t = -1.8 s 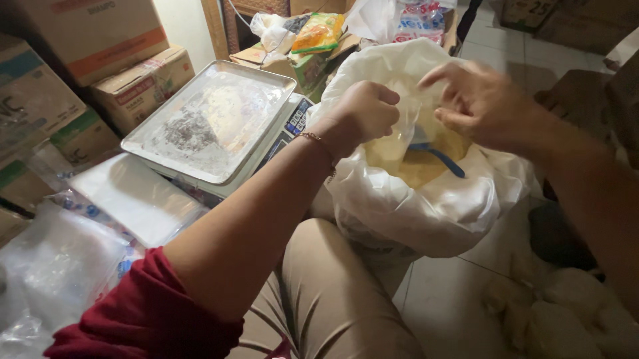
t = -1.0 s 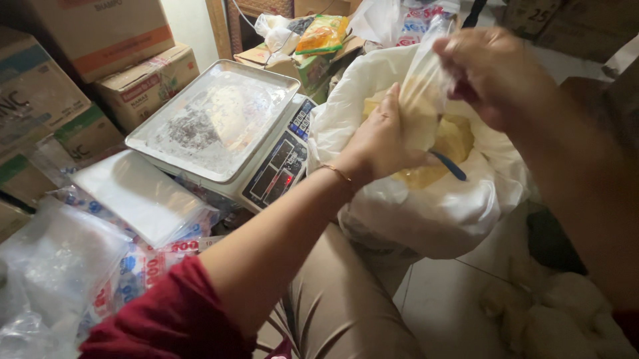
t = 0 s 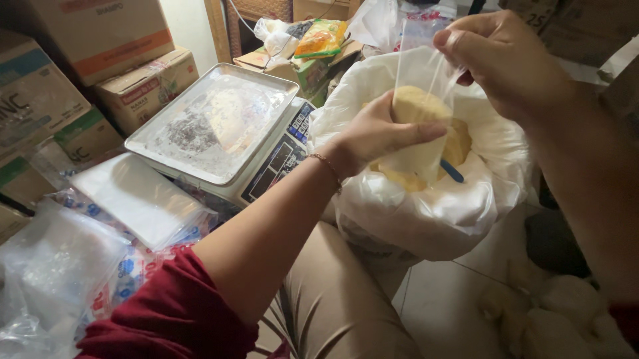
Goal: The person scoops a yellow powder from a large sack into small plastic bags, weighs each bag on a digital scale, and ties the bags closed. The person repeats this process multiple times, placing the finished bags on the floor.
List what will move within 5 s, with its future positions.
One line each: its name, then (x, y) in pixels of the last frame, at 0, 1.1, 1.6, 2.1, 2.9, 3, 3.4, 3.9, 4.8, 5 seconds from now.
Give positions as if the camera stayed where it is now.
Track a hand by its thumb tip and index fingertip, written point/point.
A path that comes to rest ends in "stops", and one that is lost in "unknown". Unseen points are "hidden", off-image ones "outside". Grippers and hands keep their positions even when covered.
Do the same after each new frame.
small clear plastic bag of yellow powder: (419, 120) (453, 121) (305, 125) (142, 143) (167, 146) (170, 146) (167, 148) (120, 150) (180, 153) (180, 153)
blue plastic spoon: (449, 169) (449, 169) (449, 169) (449, 169) (449, 169) (449, 169) (449, 169) (449, 169) (449, 169) (423, 152)
left hand: (440, 128)/(436, 106) (465, 163)/(468, 131) (382, 152)/(391, 107) (197, 136)/(212, 125) (205, 163)/(185, 129) (204, 162)/(184, 132) (182, 160)/(178, 154) (251, 114)/(247, 134) (380, 134)/(381, 100) (392, 181)/(399, 164)
right hand: (450, 41)/(434, 53) (498, 18)/(500, 63) (413, 24)/(429, 48) (236, 53)/(250, 79) (233, 109)/(231, 124) (235, 110)/(232, 125) (243, 113)/(239, 125) (285, 72)/(282, 89) (409, 159)/(410, 150) (427, 170)/(444, 158)

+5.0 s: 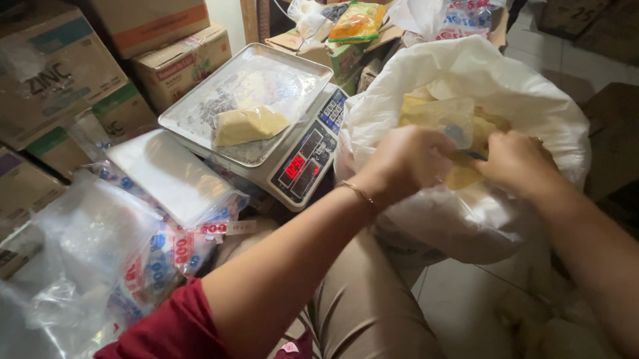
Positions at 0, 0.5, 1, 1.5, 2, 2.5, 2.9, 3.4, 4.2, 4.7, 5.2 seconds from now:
small clear plastic bag of yellow powder: (251, 124) (251, 124) (251, 124) (251, 124) (251, 124) (251, 124) (251, 124) (234, 140) (204, 138) (253, 133) (253, 124)
blue plastic spoon: (467, 148) (497, 128) (489, 135) (520, 144) (504, 95) (469, 115) (462, 117) (359, 136) (317, 160) (296, 132) (292, 109)
left hand: (441, 176)/(451, 158) (461, 186)/(449, 171) (368, 216)/(374, 170) (301, 242)/(298, 202) (296, 243)/(298, 213) (304, 131)/(314, 119) (299, 122)/(296, 130) (269, 146)/(271, 144) (272, 158)/(276, 161) (242, 144)/(247, 109) (235, 139)/(231, 114)
right hand: (475, 167)/(494, 155) (517, 131)/(519, 137) (503, 140)/(496, 145) (554, 154)/(540, 159) (547, 113)/(535, 115) (503, 131)/(492, 133) (495, 130)/(483, 133) (395, 150)/(381, 150) (338, 169)/(327, 170) (317, 129)/(311, 132) (305, 101)/(306, 104)

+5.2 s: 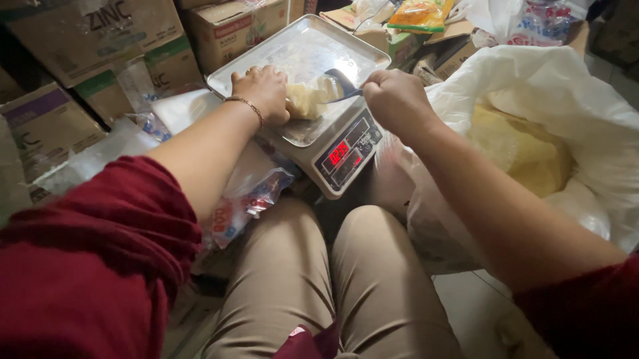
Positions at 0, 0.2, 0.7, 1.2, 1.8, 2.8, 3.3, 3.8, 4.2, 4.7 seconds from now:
small clear plastic bag of yellow powder: (304, 101) (299, 101) (286, 103) (286, 103) (286, 103) (286, 103) (286, 91) (278, 133) (259, 221) (274, 225)
blue plastic spoon: (352, 92) (354, 89) (377, 111) (491, 80) (550, 141) (520, 170) stops
left hand: (281, 114)/(280, 86) (286, 117)/(275, 77) (316, 236)/(330, 221) (320, 243)/(327, 223) (319, 243)/(325, 227) (313, 239)/(320, 221) (315, 244)/(321, 225) (302, 243)/(276, 205) (296, 251)/(271, 206) (289, 257)/(262, 220)
right hand: (370, 85)/(367, 89) (374, 84)/(368, 90) (397, 120)/(385, 121) (525, 96)/(513, 97) (554, 160)/(563, 154) (334, 106)/(338, 106) (314, 52)/(315, 63) (290, 57)/(298, 56) (280, 232)/(298, 218) (304, 218)/(311, 208)

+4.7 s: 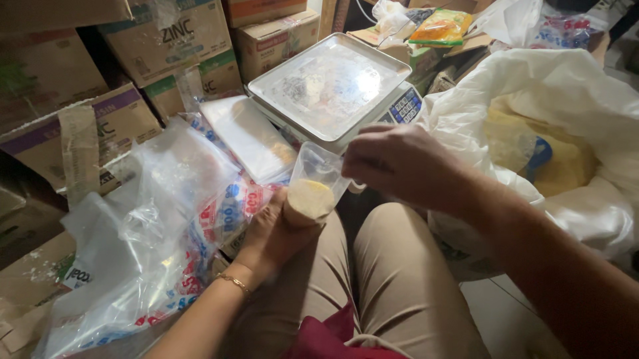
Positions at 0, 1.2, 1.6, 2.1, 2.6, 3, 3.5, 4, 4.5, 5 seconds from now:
small clear plastic bag of yellow powder: (313, 192) (314, 191) (314, 191) (314, 189) (310, 191) (309, 192) (306, 193) (305, 204) (305, 206) (303, 215)
left hand: (322, 226)/(300, 193) (320, 222)/(296, 194) (320, 221)/(296, 193) (321, 221)/(296, 194) (320, 221)/(297, 194) (319, 223)/(298, 195) (327, 225)/(315, 174) (334, 200)/(331, 197) (327, 191)/(323, 192) (329, 195)/(328, 199)
right hand: (344, 172)/(349, 166) (325, 156)/(314, 119) (332, 174)/(330, 173) (325, 153)/(336, 146) (358, 184)/(315, 163) (337, 190)/(322, 175) (332, 188)/(333, 183) (323, 178)/(324, 163) (311, 177)/(312, 167) (303, 180)/(305, 176)

